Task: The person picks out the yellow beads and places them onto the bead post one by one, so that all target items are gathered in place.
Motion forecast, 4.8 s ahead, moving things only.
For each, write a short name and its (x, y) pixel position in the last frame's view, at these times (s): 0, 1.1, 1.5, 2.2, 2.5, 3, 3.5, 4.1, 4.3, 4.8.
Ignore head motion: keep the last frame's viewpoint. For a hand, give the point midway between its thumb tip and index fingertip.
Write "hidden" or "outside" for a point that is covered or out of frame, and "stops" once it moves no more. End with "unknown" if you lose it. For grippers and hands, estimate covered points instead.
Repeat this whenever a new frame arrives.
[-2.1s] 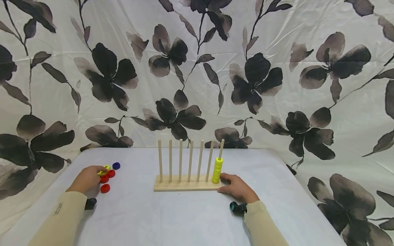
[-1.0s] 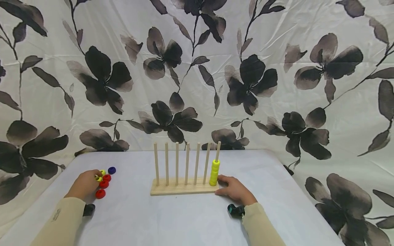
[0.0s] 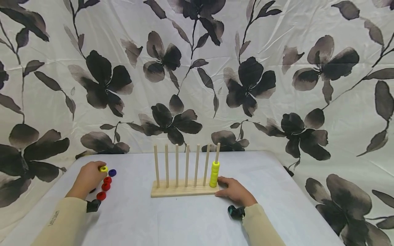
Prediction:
yellow bead: (104, 169) (128, 154) (135, 149) (149, 141) (154, 140) (164, 137) (177, 137) (188, 138) (192, 138) (201, 140)
left hand: (101, 170) (126, 153) (132, 149) (145, 141) (150, 139) (159, 137) (171, 137) (184, 138) (187, 138) (195, 140)

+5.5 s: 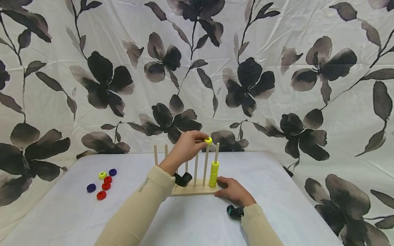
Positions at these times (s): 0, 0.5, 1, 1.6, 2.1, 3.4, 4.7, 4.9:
yellow bead: (208, 141) (215, 140) (219, 141) (216, 160) stops
left hand: (203, 141) (209, 141) (213, 141) (213, 142) (206, 140) (157, 130) (116, 144) (112, 149)

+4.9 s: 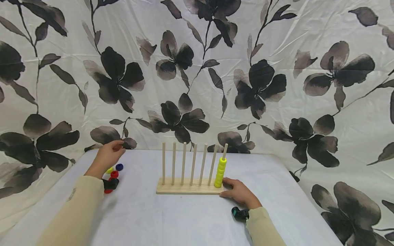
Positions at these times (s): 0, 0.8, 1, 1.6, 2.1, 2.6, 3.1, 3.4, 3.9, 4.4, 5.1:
yellow bead: (110, 169) (110, 169) (110, 169) (110, 169) (114, 168) (110, 168) (111, 166) (115, 161) (125, 153) (136, 144) (152, 137)
left hand: (120, 144) (111, 159) (108, 162) (108, 169) (107, 170) (104, 170) (105, 166) (110, 161) (122, 153) (132, 144) (145, 136)

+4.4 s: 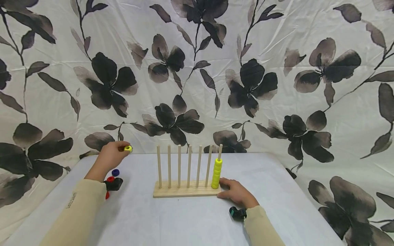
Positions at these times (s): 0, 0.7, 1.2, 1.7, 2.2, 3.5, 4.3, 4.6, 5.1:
yellow bead: (128, 148) (142, 140) (150, 137) (159, 135) (171, 136) (194, 141) (209, 140) (214, 141) (219, 141)
left hand: (126, 148) (139, 140) (147, 137) (155, 135) (167, 135) (189, 141) (204, 140) (210, 140) (214, 141)

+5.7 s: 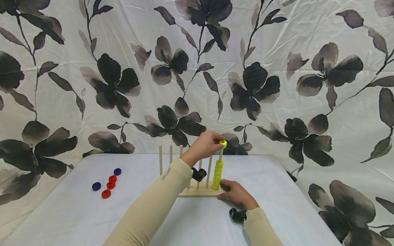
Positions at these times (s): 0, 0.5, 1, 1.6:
yellow bead: (223, 143) (223, 145) (220, 157) (220, 157)
left hand: (219, 143) (218, 144) (216, 143) (197, 137)

